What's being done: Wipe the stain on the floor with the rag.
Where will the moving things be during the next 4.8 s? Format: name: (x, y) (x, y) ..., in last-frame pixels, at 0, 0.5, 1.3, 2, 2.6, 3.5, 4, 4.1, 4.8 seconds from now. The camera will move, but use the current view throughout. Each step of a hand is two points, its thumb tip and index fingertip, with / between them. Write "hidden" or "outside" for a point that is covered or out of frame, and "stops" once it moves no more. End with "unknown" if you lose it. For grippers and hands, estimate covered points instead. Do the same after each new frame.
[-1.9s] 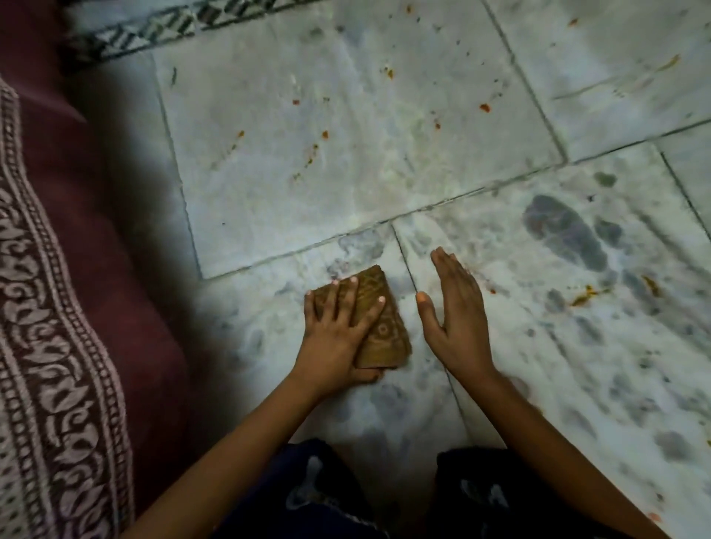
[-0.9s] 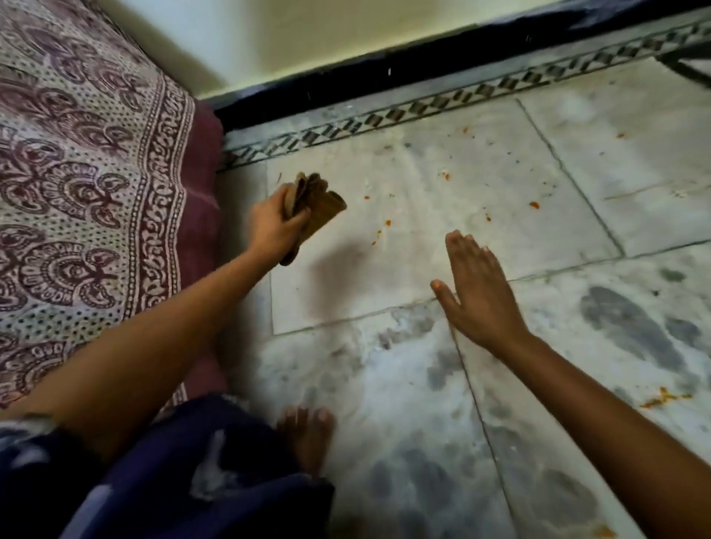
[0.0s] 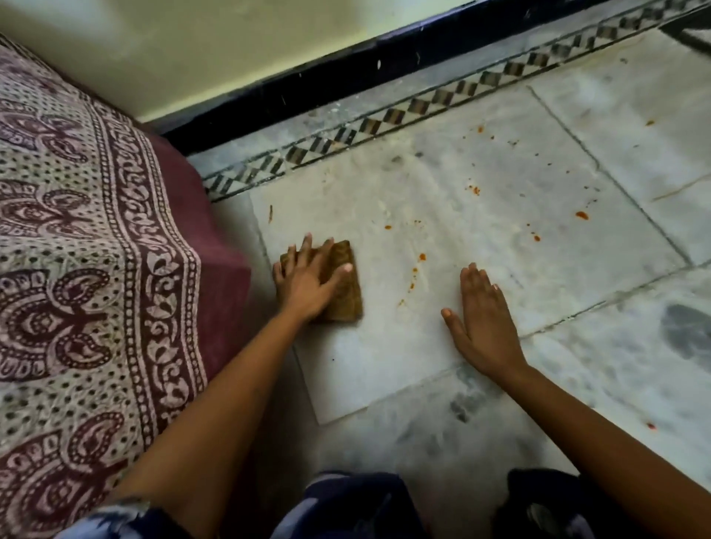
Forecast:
folded olive-brown rag: (328, 282) (315, 273) (342, 305) (359, 280) (415, 259) (358, 253) (367, 240) (379, 214) (407, 242)
left hand: (347, 268)/(332, 239) (338, 264)/(326, 235) (374, 313)/(367, 272) (397, 300)/(384, 257) (452, 284)/(454, 247) (396, 266)/(387, 229) (402, 257)/(389, 222) (419, 225)/(402, 197) (435, 273)/(439, 230)
right hand: (446, 307)/(466, 267) (446, 302)/(465, 268) (446, 300)/(466, 267) (481, 302)/(499, 269) (483, 301)/(499, 267) (480, 294)/(493, 262) (466, 280)/(476, 247) stops

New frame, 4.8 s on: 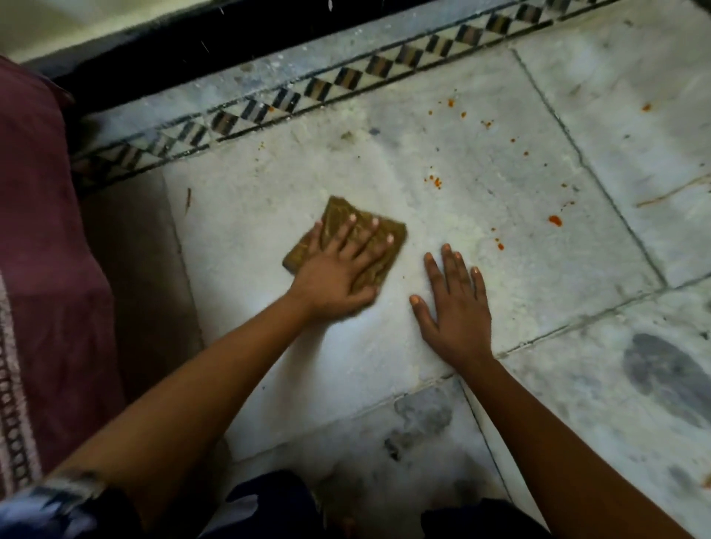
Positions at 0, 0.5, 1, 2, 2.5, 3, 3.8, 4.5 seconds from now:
folded olive-brown rag: (348, 247) (295, 222) (273, 175) (290, 132) (308, 141) (325, 158) (404, 216) (406, 172)
left hand: (378, 286)/(388, 232) (333, 242)/(327, 197) (313, 185)/(294, 144) (328, 136)/(309, 102) (345, 153)/(330, 114) (364, 175)/(355, 134) (425, 249)/(434, 201) (447, 191)/(440, 151)
right hand: (415, 294)/(431, 254) (366, 241)/(383, 204) (364, 242)/(381, 204) (365, 242)/(382, 204) (364, 243)/(382, 204) (380, 246)/(399, 211) (499, 280)/(556, 263) (500, 280)/(556, 264)

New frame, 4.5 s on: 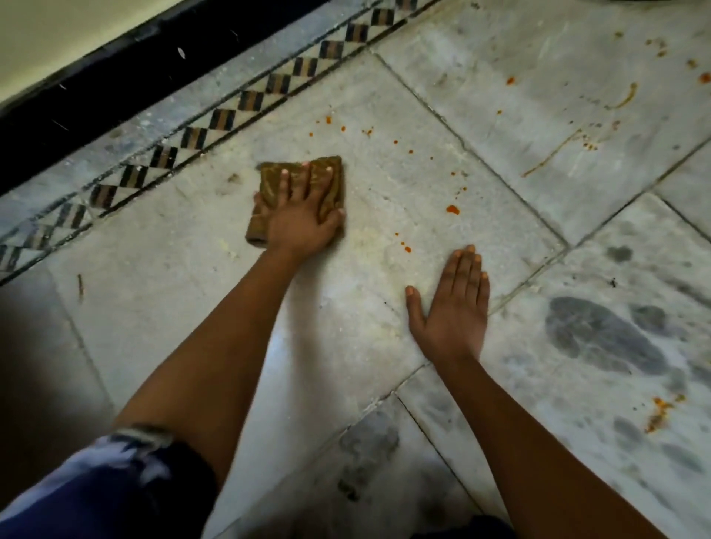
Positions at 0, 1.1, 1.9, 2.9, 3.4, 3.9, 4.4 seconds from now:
folded olive-brown rag: (298, 200) (301, 177) (320, 176) (373, 130) (396, 132) (406, 139) (422, 161)
left hand: (342, 208)/(327, 170) (340, 185)/(332, 150) (350, 198)/(348, 157) (406, 144)/(402, 109) (430, 150)/(428, 117) (438, 158)/(445, 125) (458, 182)/(462, 149)
right hand: (414, 283)/(463, 252) (452, 233)/(500, 204) (453, 230)/(496, 206) (453, 230)/(494, 208) (454, 229)/(494, 208) (468, 253)/(505, 226) (471, 252)/(507, 226)

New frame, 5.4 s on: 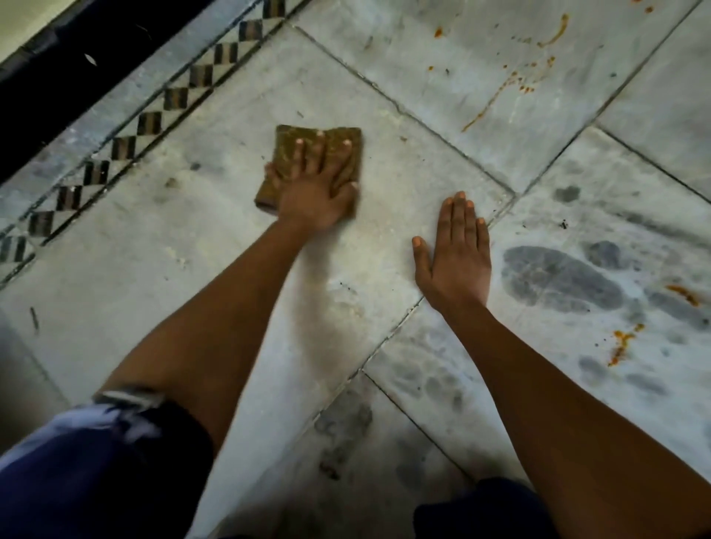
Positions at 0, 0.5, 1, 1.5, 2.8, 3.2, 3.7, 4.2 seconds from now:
folded olive-brown rag: (311, 169) (292, 161) (250, 205) (308, 211) (356, 225) (415, 154) (401, 49) (360, 20)
left hand: (355, 183)/(346, 142) (332, 172)/(324, 133) (288, 221)/(277, 174) (332, 251)/(325, 191) (358, 248)/(365, 211) (417, 148)/(435, 128) (411, 30)/(424, 9) (358, 15)/outside
right hand: (420, 236)/(453, 198) (419, 235)/(452, 199) (422, 234)/(456, 199) (427, 233)/(464, 198) (433, 239)/(462, 202) (562, 235)/(596, 167) (594, 152)/(635, 92) (549, 116)/(602, 77)

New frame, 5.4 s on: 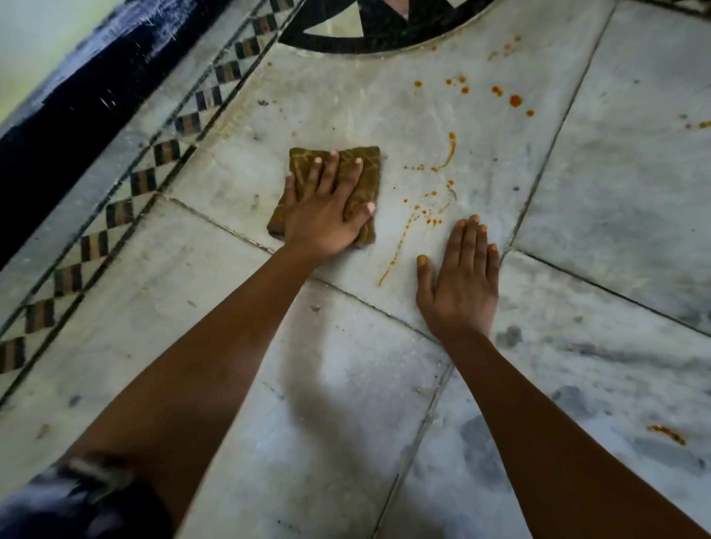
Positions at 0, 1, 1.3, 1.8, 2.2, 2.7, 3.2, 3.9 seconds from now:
folded olive-brown rag: (328, 196) (326, 197) (261, 192) (275, 179) (318, 176) (288, 133) (304, 87) (280, 130)
left hand: (371, 202)/(357, 158) (364, 209)/(349, 163) (300, 196)/(278, 153) (299, 185)/(287, 148) (349, 194)/(345, 153) (322, 138)/(307, 103) (340, 91)/(325, 59) (311, 130)/(299, 100)

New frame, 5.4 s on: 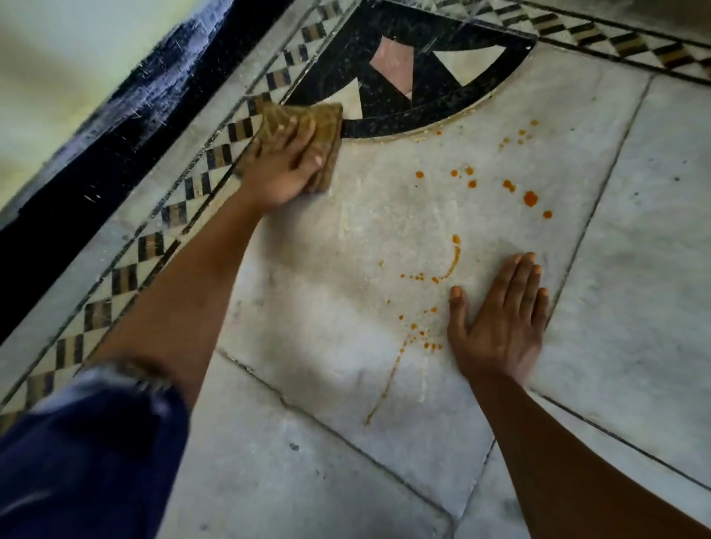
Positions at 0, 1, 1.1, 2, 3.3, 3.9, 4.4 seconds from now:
folded olive-brown rag: (294, 144) (336, 160) (379, 157) (404, 160) (482, 141) (516, 184) (538, 208)
left hand: (320, 151)/(308, 120) (369, 168)/(356, 132) (415, 171)/(407, 135) (436, 173)/(434, 140) (508, 169)/(515, 128) (532, 201)/(549, 186) (560, 241)/(579, 202)
right hand: (459, 286)/(520, 258) (467, 285)/(528, 263) (465, 285)/(528, 261) (460, 287)/(526, 260) (538, 278)/(597, 245) stops

